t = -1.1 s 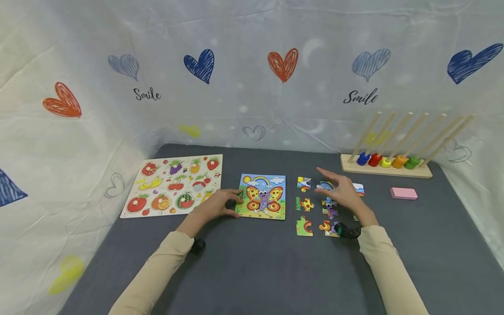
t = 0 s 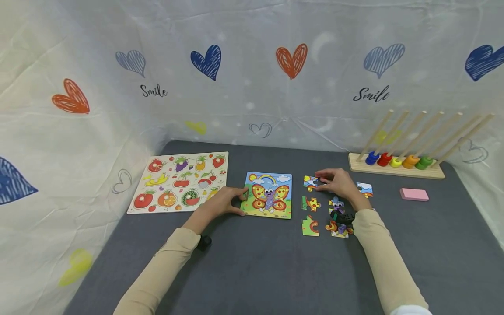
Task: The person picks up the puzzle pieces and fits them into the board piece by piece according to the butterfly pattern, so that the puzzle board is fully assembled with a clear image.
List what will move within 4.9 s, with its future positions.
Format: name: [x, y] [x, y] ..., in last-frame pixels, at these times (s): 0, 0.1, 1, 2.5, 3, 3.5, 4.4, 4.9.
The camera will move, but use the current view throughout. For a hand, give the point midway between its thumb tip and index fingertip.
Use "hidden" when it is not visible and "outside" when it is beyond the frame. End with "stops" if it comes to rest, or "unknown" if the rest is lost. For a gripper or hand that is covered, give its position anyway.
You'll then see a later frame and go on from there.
sun corner puzzle piece: [311, 183] [311, 183] [302, 182] [256, 180] stops
right hand: [314, 181] [314, 181] [306, 178] [264, 181] [259, 180] [257, 180] [256, 180] [260, 178]

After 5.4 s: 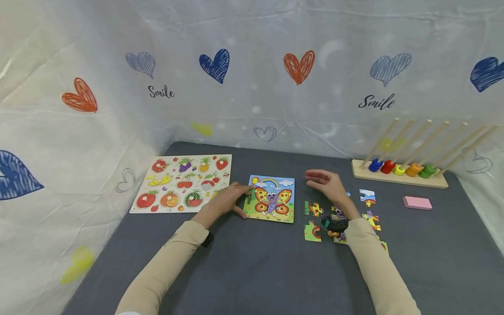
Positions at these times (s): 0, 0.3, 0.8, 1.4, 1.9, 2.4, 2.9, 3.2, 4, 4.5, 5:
rainbow puzzle piece: [347, 194] [347, 194] [337, 193] [337, 192] [340, 191] [339, 190] [335, 186] [325, 186] [293, 183] [272, 184] [270, 184]
right hand: [306, 178] [330, 181] [343, 190] [341, 193] [344, 191] [346, 190] [339, 187] [330, 187] [298, 184] [279, 183] [274, 183]

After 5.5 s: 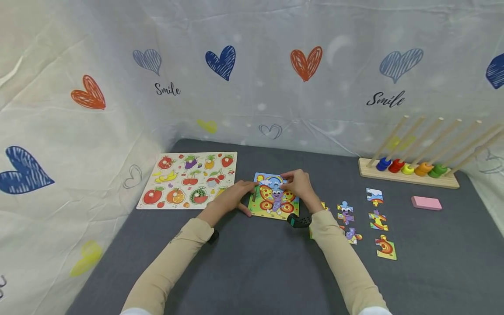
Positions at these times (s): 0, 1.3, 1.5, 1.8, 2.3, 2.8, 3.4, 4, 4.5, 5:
cloud corner puzzle piece: [375, 196] [375, 196] [375, 196] [375, 196] [375, 196] [375, 196] [376, 194] [365, 190] [347, 185] [326, 183]
right hand: [278, 181] [283, 179] [295, 175] [319, 174] [365, 182] [379, 194] [379, 194] [369, 190] [349, 185] [329, 183]

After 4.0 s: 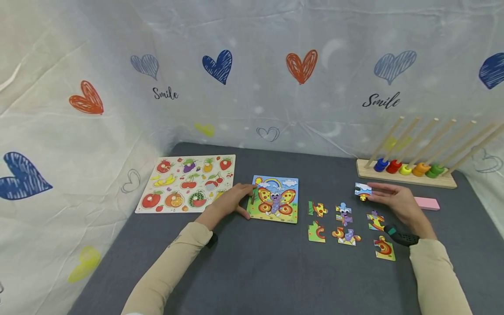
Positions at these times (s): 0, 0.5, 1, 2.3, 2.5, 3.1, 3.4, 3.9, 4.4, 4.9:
cloud corner puzzle piece: [363, 191] [344, 186] [324, 184] [290, 186] stops
right hand: [366, 191] [347, 186] [327, 184] [293, 186] [292, 187] [289, 187] [288, 187] [297, 184] [315, 190] [325, 206]

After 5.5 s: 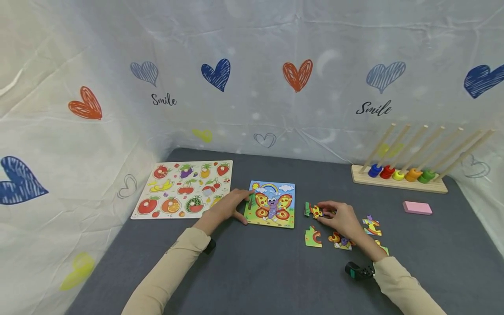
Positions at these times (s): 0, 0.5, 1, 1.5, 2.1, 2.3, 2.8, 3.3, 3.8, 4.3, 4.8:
green and yellow wing puzzle piece: [313, 210] [311, 206] [288, 202] [265, 202] [258, 200] stops
right hand: [316, 213] [314, 205] [293, 203] [271, 202] [260, 200] [259, 199] [259, 200] [259, 200] [260, 200] [282, 201] [320, 205]

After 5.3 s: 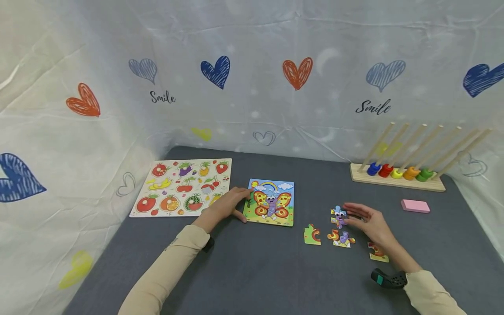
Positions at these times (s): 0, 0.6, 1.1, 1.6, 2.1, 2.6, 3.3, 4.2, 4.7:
purple butterfly face puzzle piece: [339, 216] [339, 216] [338, 211] [326, 207] [304, 202] [285, 201] [271, 201] stops
right hand: [344, 212] [343, 218] [343, 211] [329, 207] [307, 202] [290, 198] [274, 198] [270, 200] [268, 200]

